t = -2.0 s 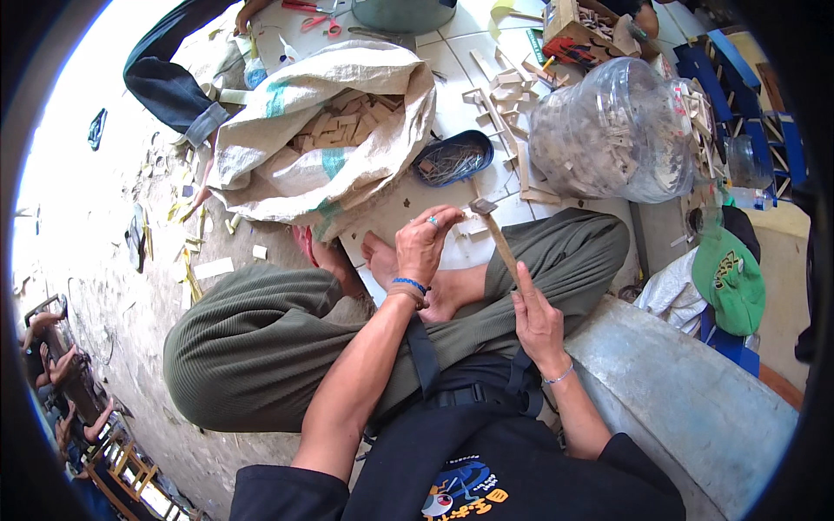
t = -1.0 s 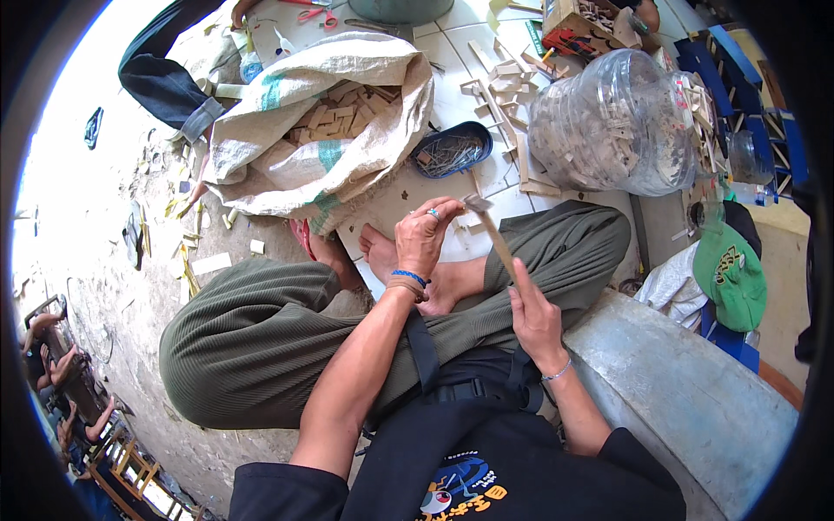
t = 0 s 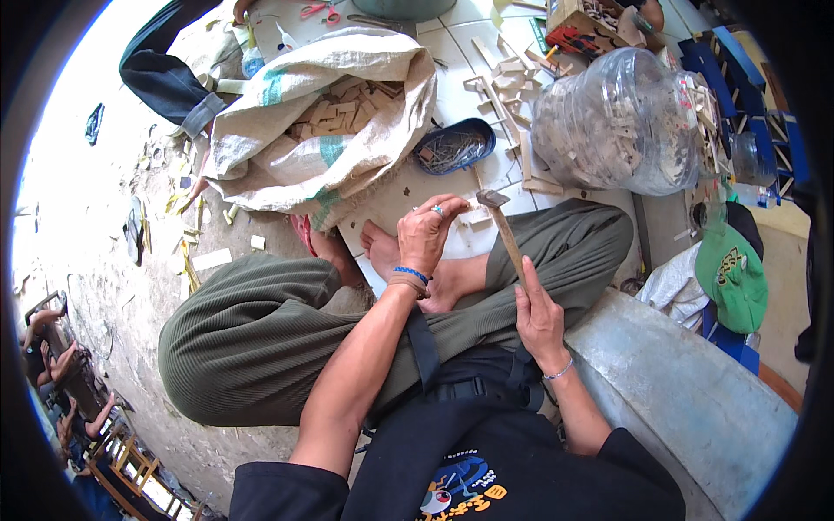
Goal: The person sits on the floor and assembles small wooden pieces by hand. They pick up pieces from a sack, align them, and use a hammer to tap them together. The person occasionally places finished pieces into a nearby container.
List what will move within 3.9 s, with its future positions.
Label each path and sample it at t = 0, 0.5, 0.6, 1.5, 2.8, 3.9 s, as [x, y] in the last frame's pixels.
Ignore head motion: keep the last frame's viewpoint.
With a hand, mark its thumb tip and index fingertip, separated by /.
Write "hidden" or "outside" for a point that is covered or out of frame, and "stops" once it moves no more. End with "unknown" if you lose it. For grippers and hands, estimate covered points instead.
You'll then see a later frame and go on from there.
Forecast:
wooden-handled hammer: [511, 245] [509, 247] [507, 247] [489, 177] [487, 175] [511, 243]
right hand: [515, 289]/[524, 254] [516, 290]/[523, 256] [516, 291]/[523, 258] [478, 194]/[486, 197] [478, 194]/[488, 196] [521, 287]/[526, 251]

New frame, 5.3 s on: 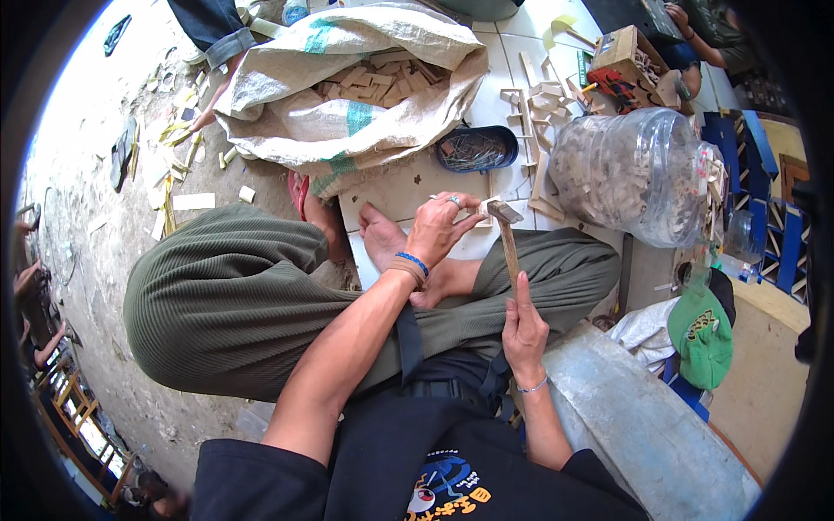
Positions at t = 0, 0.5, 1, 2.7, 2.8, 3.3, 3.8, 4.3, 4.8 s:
wooden-handled hammer: [511, 258] [502, 260] [504, 265] [503, 260] [518, 258] [514, 193] [518, 186] [550, 186] [549, 195]
pale wooden strip with end block: [483, 211] [489, 206] [488, 205] [488, 203] [485, 206] [477, 210] [484, 220] [512, 197] [513, 205]
left hand: [480, 218]/[473, 205] [479, 218]/[474, 204] [479, 217]/[474, 205] [479, 218]/[472, 205] [479, 216]/[473, 204] [468, 203]/[474, 186] [478, 190]/[480, 173] [492, 175]/[509, 162] [499, 194]/[518, 176]
right hand: [508, 300]/[521, 269] [509, 300]/[515, 268] [512, 302]/[517, 273] [509, 296]/[515, 267] [513, 291]/[529, 262] [500, 211]/[503, 208] [494, 209]/[492, 205] [514, 214]/[512, 198] [511, 222]/[511, 205]

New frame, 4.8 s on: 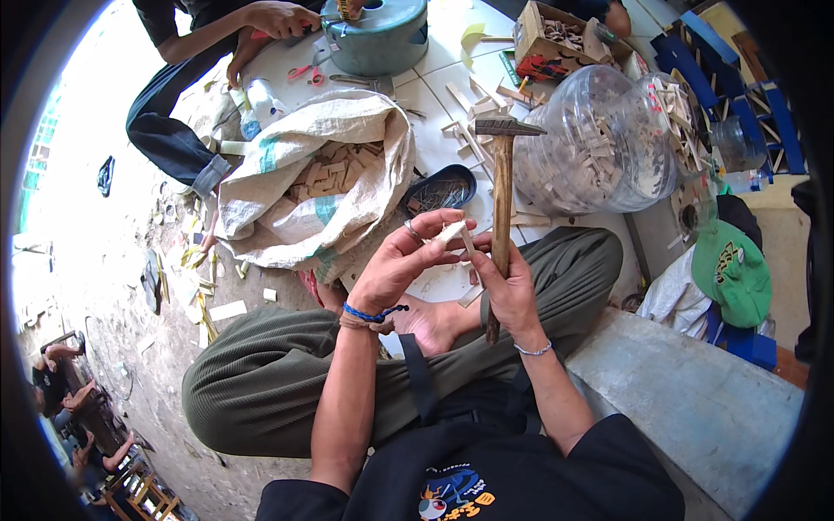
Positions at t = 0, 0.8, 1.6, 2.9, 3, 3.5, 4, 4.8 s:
wooden-handled hammer: [502, 215] [450, 221] [494, 234] [449, 211] [452, 210] [443, 216] [444, 217] [487, 228]
pale wooden strip with end block: [467, 240] [431, 237] [426, 236] [435, 238] [435, 237] [431, 240] [431, 238] [440, 249]
left hand: [440, 239]/[461, 213] [430, 242]/[423, 223] [431, 241]/[426, 224] [436, 240]/[427, 230] [436, 239]/[428, 228] [434, 245]/[424, 227] [437, 243]/[426, 224] [442, 244]/[438, 229]
right hand: [473, 255]/[472, 239] [441, 244]/[441, 233] [496, 266]/[500, 248] [442, 239]/[440, 227] [443, 238]/[441, 228] [439, 243]/[436, 233] [440, 242]/[437, 231] [497, 261]/[497, 220]

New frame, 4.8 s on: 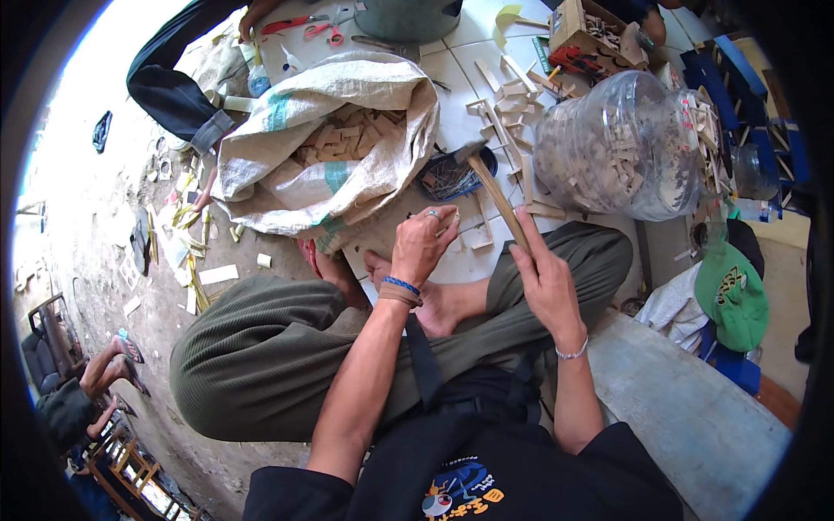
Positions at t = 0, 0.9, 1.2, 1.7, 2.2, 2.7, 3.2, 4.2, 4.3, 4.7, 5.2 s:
wooden-handled hammer: [508, 215] [509, 241] [513, 241] [498, 254] [507, 246] [500, 256] [510, 248] [535, 235] [530, 233] [518, 229] [492, 213]
pale wooden strip with end block: [452, 229] [459, 222] [460, 222] [460, 225] [460, 223] [461, 223] [460, 222] [448, 211] [448, 207] [461, 208] [462, 231]
left hand: [456, 224]/[452, 208] [461, 224]/[458, 209] [463, 225]/[459, 210] [463, 224]/[459, 207] [464, 225]/[459, 210] [462, 223]/[458, 207] [464, 222]/[458, 206] [449, 217]/[442, 201] [441, 213]/[429, 198] [430, 205]/[432, 210] [427, 228]/[431, 233]
right hand: [514, 250]/[521, 209] [517, 288]/[522, 251] [520, 290]/[525, 254] [516, 293]/[517, 256] [518, 293]/[521, 257] [515, 293]/[517, 257] [521, 294]/[519, 258] [536, 277]/[546, 240] [533, 272]/[546, 237] [501, 248]/[518, 228] [488, 239]/[500, 242]

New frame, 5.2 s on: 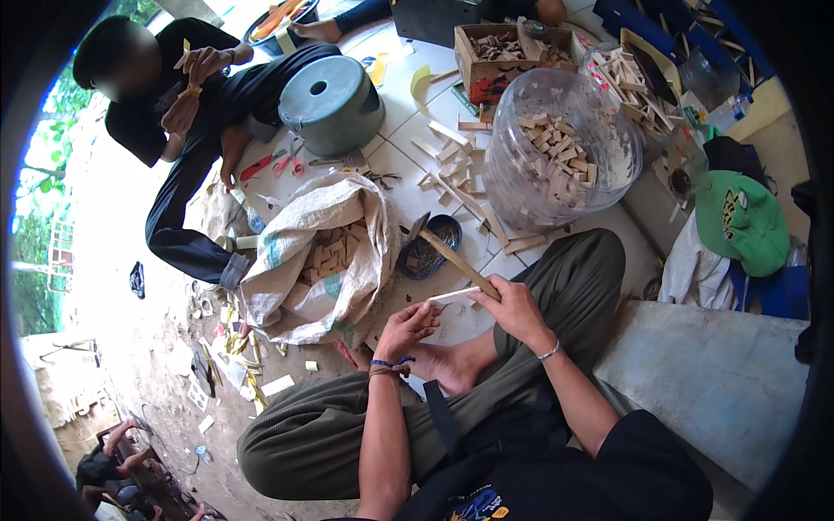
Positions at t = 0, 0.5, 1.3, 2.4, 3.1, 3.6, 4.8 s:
wooden-handled hammer: [469, 271] [467, 295] [490, 327] [521, 284] [522, 248] [501, 305] [512, 323]
pale wooden strip with end block: [453, 294] [461, 309] hidden [508, 325] hidden hidden hidden
left hand: [425, 303]/[434, 305] [428, 308]/[438, 303] [428, 304]/[434, 288] [328, 356]/[341, 348] [340, 361]/[345, 335] [421, 400]/[421, 377] [430, 403]/[433, 372]
right hand: [472, 295]/[488, 292] [486, 320]/[499, 314] [499, 346]/[500, 322] [517, 332]/[521, 319] [539, 266]/[538, 251] [503, 320]/[511, 302] [354, 242]/[349, 233]

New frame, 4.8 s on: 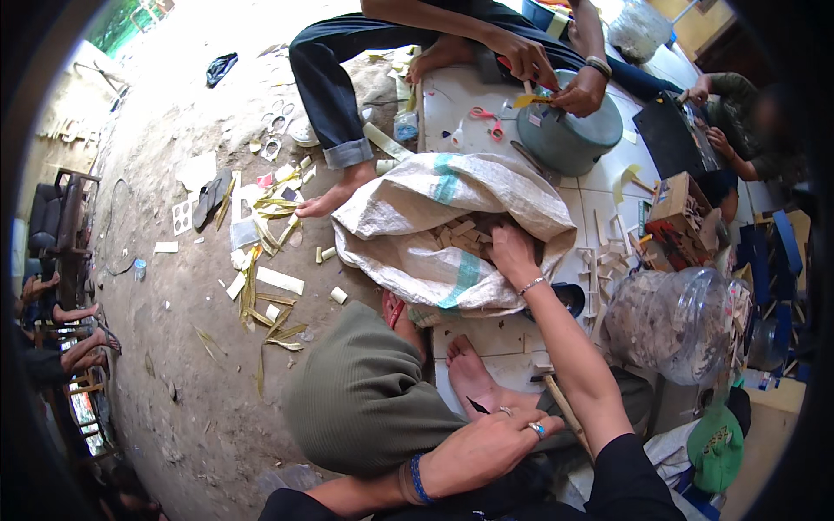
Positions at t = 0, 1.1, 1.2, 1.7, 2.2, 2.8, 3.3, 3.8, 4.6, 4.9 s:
flat wooden slat with dark markings: hidden [551, 355] [545, 360] [516, 327] [506, 322] [506, 321] [507, 321] [508, 321] [509, 320] hidden
left hand: [530, 445]/[558, 425] [537, 374]/[535, 342] [538, 375]/[537, 348] [518, 336]/[520, 319] [504, 330]/[507, 311] stops
right hand: [491, 237]/[492, 225] [552, 359]/[568, 353] [537, 369]/[555, 355] [515, 334]/[517, 319] [506, 329]/[510, 315] [505, 328]/[510, 314] [506, 329]/[511, 315] [507, 328]/[511, 315] [507, 328]/[513, 313] [533, 304]/[533, 292]

